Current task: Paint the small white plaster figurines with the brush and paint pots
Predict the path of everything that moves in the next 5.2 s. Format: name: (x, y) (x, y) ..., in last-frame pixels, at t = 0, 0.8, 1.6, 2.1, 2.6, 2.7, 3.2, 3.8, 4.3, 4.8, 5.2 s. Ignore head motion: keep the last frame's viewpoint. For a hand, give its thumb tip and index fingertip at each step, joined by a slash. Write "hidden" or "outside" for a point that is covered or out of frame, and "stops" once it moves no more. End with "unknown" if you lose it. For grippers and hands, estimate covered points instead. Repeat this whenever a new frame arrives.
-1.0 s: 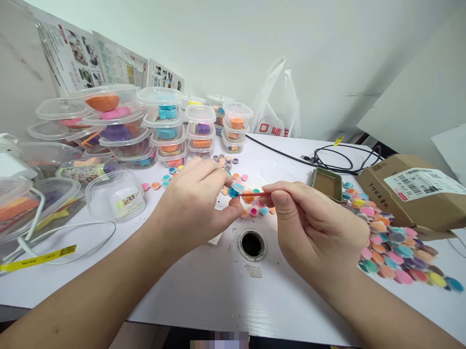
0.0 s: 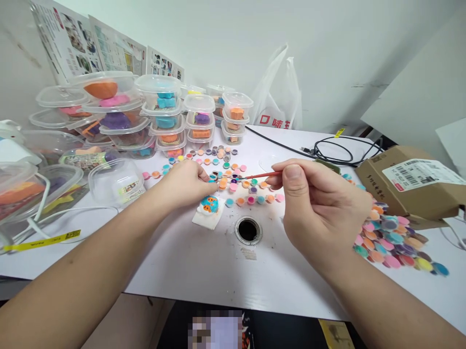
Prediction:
thin red paintbrush: (258, 175) (258, 179) (237, 196) (238, 195) (244, 191) (244, 191) (245, 187) (245, 186) (244, 188) (254, 180) (254, 182)
blue and orange painted plaster figurine: (210, 205) (210, 205) (210, 205) (208, 205) (220, 194) (220, 195) (221, 196) (223, 194) (222, 194) (222, 190) (222, 189)
strip of blue, orange and pink paint pots: (223, 183) (221, 193) (221, 193) (221, 193) hidden hidden hidden hidden hidden hidden hidden
left hand: (215, 189)/(200, 191) (196, 189)/(196, 187) (199, 217)/(209, 197) (202, 215)/(208, 198) (216, 210)/(216, 194) (216, 210)/(217, 195) (215, 208)/(219, 193) (217, 207)/(223, 192) (217, 207)/(223, 193) (215, 202)/(219, 189) (218, 203)/(218, 192)
right hand: (289, 167)/(273, 170) (283, 169)/(268, 174) (242, 182)/(241, 197) (243, 180)/(241, 195) (255, 171)/(250, 191) (255, 172)/(250, 192) (258, 169)/(251, 186) (262, 169)/(254, 183) (259, 169)/(251, 180) (268, 165)/(257, 175) (267, 169)/(255, 177)

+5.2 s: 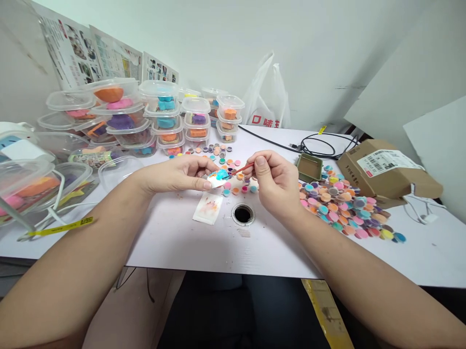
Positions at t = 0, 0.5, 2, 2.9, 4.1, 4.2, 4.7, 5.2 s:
thin red paintbrush: (245, 168) (245, 166) (245, 165) (240, 165) (246, 161) (247, 162) (246, 168) (246, 191)
blue and orange painted plaster figurine: (219, 177) (219, 177) (218, 170) (215, 168) (211, 199) stops
left hand: (216, 187)/(216, 181) (216, 186)/(216, 180) (215, 184)/(223, 169) (211, 177)/(225, 165) (205, 202)/(213, 190) (206, 193)/(212, 186) (209, 185)/(212, 176) (213, 179)/(210, 179)
right hand: (254, 156)/(246, 164) (256, 157)/(247, 163) (256, 157)/(246, 162) (256, 162)/(246, 163) (266, 149)/(256, 156) (266, 149)/(256, 156) (249, 150)/(248, 165) (234, 179)/(238, 176)

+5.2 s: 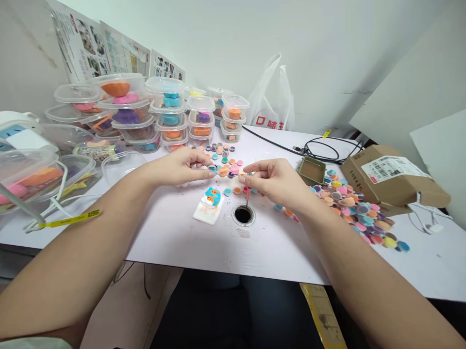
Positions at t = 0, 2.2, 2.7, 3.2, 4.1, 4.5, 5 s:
thin red paintbrush: (248, 191) hidden hidden (287, 174) (239, 165) stops
left hand: (215, 178)/(212, 178) (228, 168)/(219, 181) (219, 160)/(213, 173) (206, 166)/(203, 166) (174, 135)/(178, 133) (157, 124)/(153, 116) (157, 177)/(156, 170)

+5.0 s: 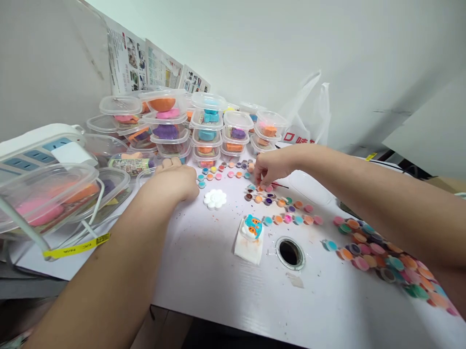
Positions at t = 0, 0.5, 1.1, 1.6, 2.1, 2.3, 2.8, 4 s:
thin red paintbrush: (277, 184) (275, 183) (290, 201) (285, 201) (278, 191) (283, 195) (300, 222) (346, 253)
strip of pink, orange and blue paint pots: (239, 174) (239, 174) (245, 178) (250, 177) (234, 176) (239, 176) (264, 190) (288, 203)
left hand: (190, 194)/(187, 185) (202, 179)/(196, 177) (253, 185)/(241, 197) (259, 187)/(248, 189) (239, 182)/(227, 185) (245, 184)/(230, 189) (268, 198)/(265, 197) (297, 212)/(310, 207)
right hand: (264, 189)/(263, 190) (263, 186)/(260, 188) (269, 189)/(260, 186) (264, 188)/(271, 192) (263, 181)/(264, 182) (262, 189)/(257, 188) (285, 208)/(275, 201) (321, 217)/(316, 228)

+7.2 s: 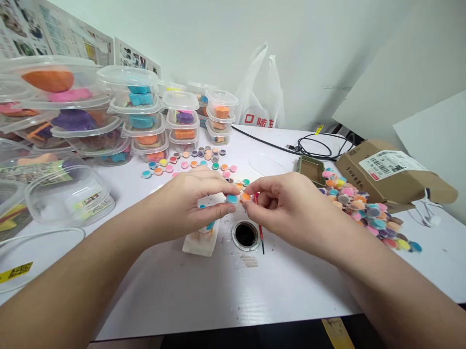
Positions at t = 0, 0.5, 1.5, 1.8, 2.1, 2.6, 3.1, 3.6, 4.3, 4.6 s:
thin red paintbrush: (259, 225) (249, 238) (250, 228) (248, 226) (248, 225) (241, 234) (244, 238) (251, 228) (248, 196) (236, 194)
strip of blue, orange and bright pink paint pots: (245, 197) (243, 165) (258, 183) (257, 183) (257, 184) (251, 190) (248, 193) (226, 194) (233, 203) (233, 203)
left hand: (233, 207)/(244, 200) (229, 169)/(235, 163) (234, 181)/(252, 178) (230, 187)/(249, 178) (233, 186)/(248, 177) (224, 184)/(244, 180) (224, 175)/(232, 177) (219, 176)/(202, 196) (225, 184)/(218, 199) (220, 188)/(220, 198)
right hand: (247, 205)/(251, 214) (230, 199)/(226, 197) (235, 185)/(240, 216) (235, 183)/(243, 215) (235, 184)/(245, 215) (233, 193)/(250, 224) (226, 199)/(246, 223) (229, 209)/(246, 221) (250, 182)/(254, 184) (236, 181)/(233, 183)

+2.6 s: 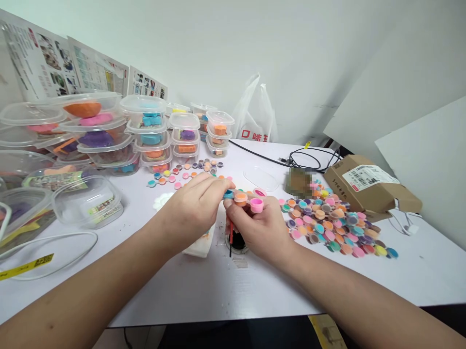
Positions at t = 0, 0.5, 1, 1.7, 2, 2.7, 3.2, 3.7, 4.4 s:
thin red paintbrush: (231, 234) (233, 237) (241, 230) (238, 203) (230, 202) (223, 205) (236, 196) (219, 210) (219, 210)
blue and orange painted plaster figurine: (203, 225) (203, 225) (203, 225) (203, 225) (203, 225) (202, 225) (207, 215) stops
strip of blue, orange and bright pink paint pots: (241, 198) (240, 201) (222, 201) (228, 210) (228, 210) (228, 210) (228, 210) hidden hidden
left hand: (218, 192)/(235, 190) (218, 185)/(226, 187) (215, 186)/(200, 203) (221, 193)/(215, 206) (217, 197)/(216, 205) (198, 239)/(206, 212) (207, 229)/(202, 211) (207, 226)/(197, 209) (207, 227)/(196, 209)
right hand: (225, 200)/(238, 226) (220, 205)/(236, 225) (222, 214)/(237, 225) (239, 191)/(244, 193) (229, 191)/(228, 193) (220, 204)/(219, 206) (235, 193)/(229, 194) (228, 209)/(218, 209) (229, 209)/(219, 212)

